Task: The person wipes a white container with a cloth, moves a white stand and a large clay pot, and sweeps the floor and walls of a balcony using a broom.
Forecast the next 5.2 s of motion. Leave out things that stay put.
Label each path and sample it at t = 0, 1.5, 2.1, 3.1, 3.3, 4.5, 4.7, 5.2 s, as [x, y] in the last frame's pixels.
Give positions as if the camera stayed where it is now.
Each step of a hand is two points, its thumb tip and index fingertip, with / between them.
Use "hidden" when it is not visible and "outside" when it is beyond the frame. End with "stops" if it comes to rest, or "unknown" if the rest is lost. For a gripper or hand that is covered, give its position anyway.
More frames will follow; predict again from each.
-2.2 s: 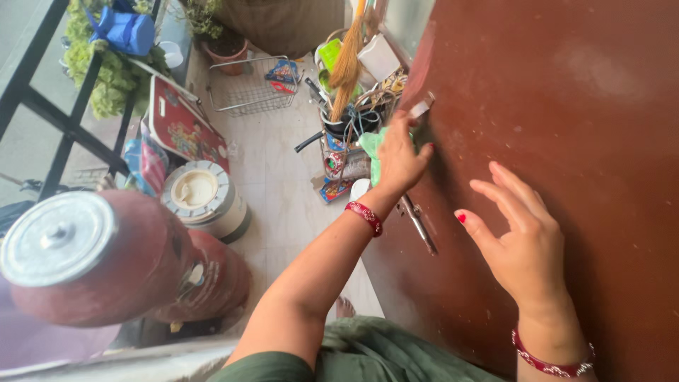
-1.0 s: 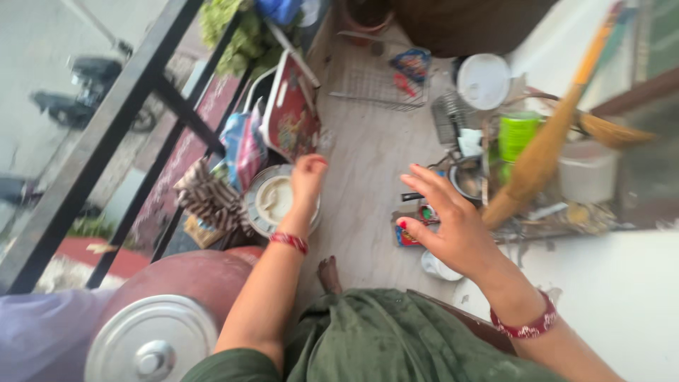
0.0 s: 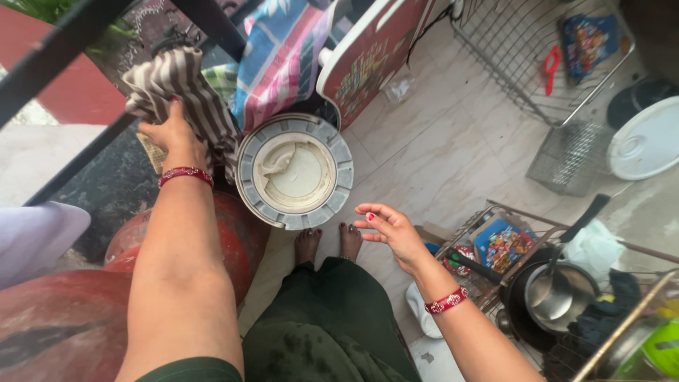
brown and white striped cloth: [186, 101] [286, 228] [341, 208] [292, 195] [328, 188] [482, 165] [439, 189] [586, 268]
white container with grey-rimmed lid: [294, 172] [300, 169] [293, 167] [329, 165] [362, 165] [546, 186] [552, 183] [552, 183]
left hand: [176, 103]/[150, 112] [270, 157]/[236, 139] [269, 156]/[236, 135] unknown
right hand: [369, 214]/[358, 209] [269, 196]/[272, 185] [361, 202]/[367, 189] [321, 177]/[317, 181] [357, 172]/[351, 176] [506, 186]/[496, 179] [498, 200]/[505, 184] [641, 289]/[654, 268]

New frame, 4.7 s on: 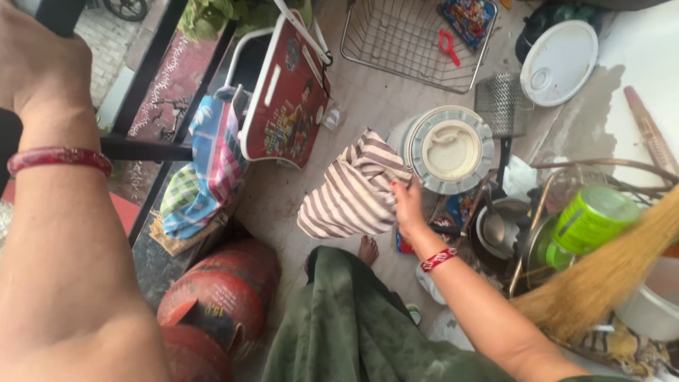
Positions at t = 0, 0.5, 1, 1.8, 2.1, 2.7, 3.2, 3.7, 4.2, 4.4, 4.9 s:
brown and white striped cloth: [355, 191] [459, 206] [475, 203] [480, 202] [495, 212] outside outside outside outside outside [677, 361]
red folding lap table with white legs: [286, 93] [286, 93] [286, 93] [301, 113] [305, 121] [409, 140] [607, 127] [642, 201] [673, 226] [667, 221] [662, 205]
left hand: [58, 42]/[22, 18] [174, 59]/[113, 13] [404, 170]/[396, 150] [308, 130]/[296, 122] [303, 132]/[294, 126] [396, 157]/[395, 138] [661, 149]/[615, 124] outside/[669, 202] outside outside [676, 220]/outside
right hand: [399, 182]/[403, 168] [504, 207]/[510, 188] [524, 198]/[539, 185] [507, 207]/[528, 188] [533, 223]/[554, 206] outside outside outside outside outside outside

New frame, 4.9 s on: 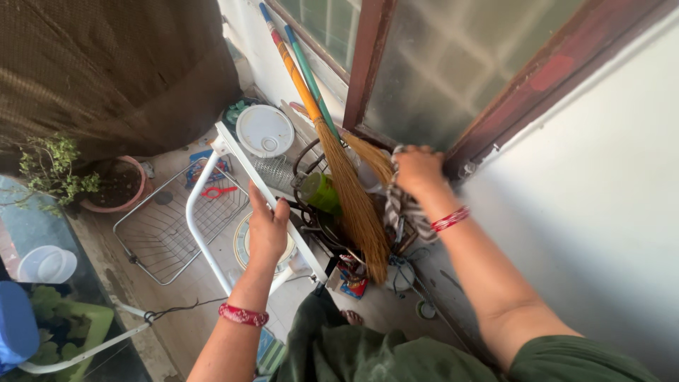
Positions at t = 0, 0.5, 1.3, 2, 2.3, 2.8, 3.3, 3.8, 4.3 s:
red folding lap table with white legs: [271, 207] [278, 198] [307, 192] [347, 194] stops
grass broom with orange handle: [324, 127] [324, 128] [338, 84] [409, 73] [436, 99] [520, 156] [458, 326] outside outside
left hand: [283, 202]/[251, 180] [295, 197]/[259, 175] [335, 172]/[285, 151] [344, 117]/[337, 92] outside [414, 66]/[432, 31] [452, 333]/[521, 309] outside outside
right hand: [394, 173]/[389, 158] [323, 168]/[326, 152] [368, 161]/[375, 124] [414, 199]/[440, 155] [431, 214]/[459, 173] [466, 252]/[517, 232] outside outside outside

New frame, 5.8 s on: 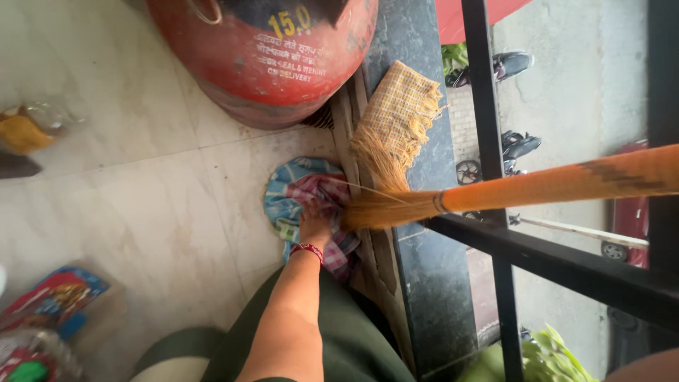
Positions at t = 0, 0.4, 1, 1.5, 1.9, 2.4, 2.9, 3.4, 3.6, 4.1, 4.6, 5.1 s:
grass broom with orange handle: hidden [565, 188] outside hidden hidden hidden hidden hidden hidden outside hidden hidden
pink and blue plaid towel: [310, 210] [326, 231] hidden hidden hidden hidden hidden hidden hidden hidden hidden hidden
left hand: [325, 221]/[328, 209] [321, 241]/[322, 237] unknown

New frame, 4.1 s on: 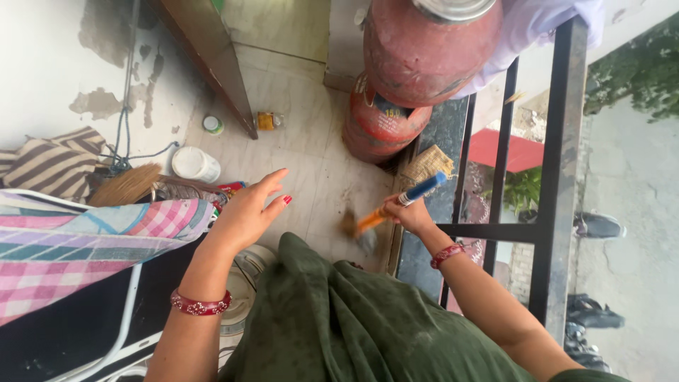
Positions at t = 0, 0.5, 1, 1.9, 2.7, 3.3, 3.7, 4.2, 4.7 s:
grass broom with orange handle: [377, 216] [347, 169] [215, 101] [161, 64] [169, 85] [158, 85] [130, 139] [161, 160] [160, 129]
thin grey-blue rope: [125, 101] [125, 101] [125, 101] [91, 83] [131, 90] [154, 97] [126, 101] [137, 114] [105, 101]
left hand: [285, 199]/[282, 169] [277, 180]/[271, 155] [112, 144]/[120, 150] [64, 163]/[60, 151] [127, 161]/[125, 160] [139, 175]/[138, 172] [124, 167]/[119, 170] [123, 175]/[123, 176] [113, 158]/[104, 162]
right hand: [388, 201]/[387, 201] [369, 154]/[363, 148] [226, 94]/[224, 84] [161, 53]/[163, 50] [168, 79]/[169, 72] [156, 93]/[157, 85] [153, 137]/[143, 133] [172, 150]/[166, 145] [165, 133]/[160, 129]

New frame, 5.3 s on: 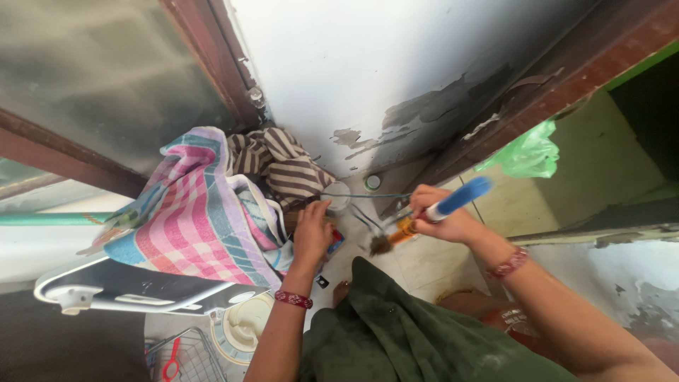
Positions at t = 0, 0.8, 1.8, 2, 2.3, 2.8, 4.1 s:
grass broom with orange handle: [408, 228] [541, 234] [560, 269] [568, 271] [580, 264] [635, 262] [646, 238]
brown wooden door: [530, 95] [596, 103] outside outside outside outside outside
thin grey-blue rope: [377, 196] [494, 216] [494, 216] hidden hidden hidden hidden
green plastic bag: [527, 154] [569, 151] [642, 196] outside outside hidden hidden
left hand: [328, 223]/[327, 201] [547, 148]/[541, 102] [583, 182]/[610, 151] [570, 206]/[601, 187] [560, 213]/[585, 199] [546, 211]/[570, 197] [549, 205]/[573, 191]
right hand: [416, 224]/[421, 220] [547, 230]/[557, 226] [574, 264]/[573, 257] [589, 263]/[589, 257] [603, 255]/[601, 252] outside [671, 219]/[676, 216]

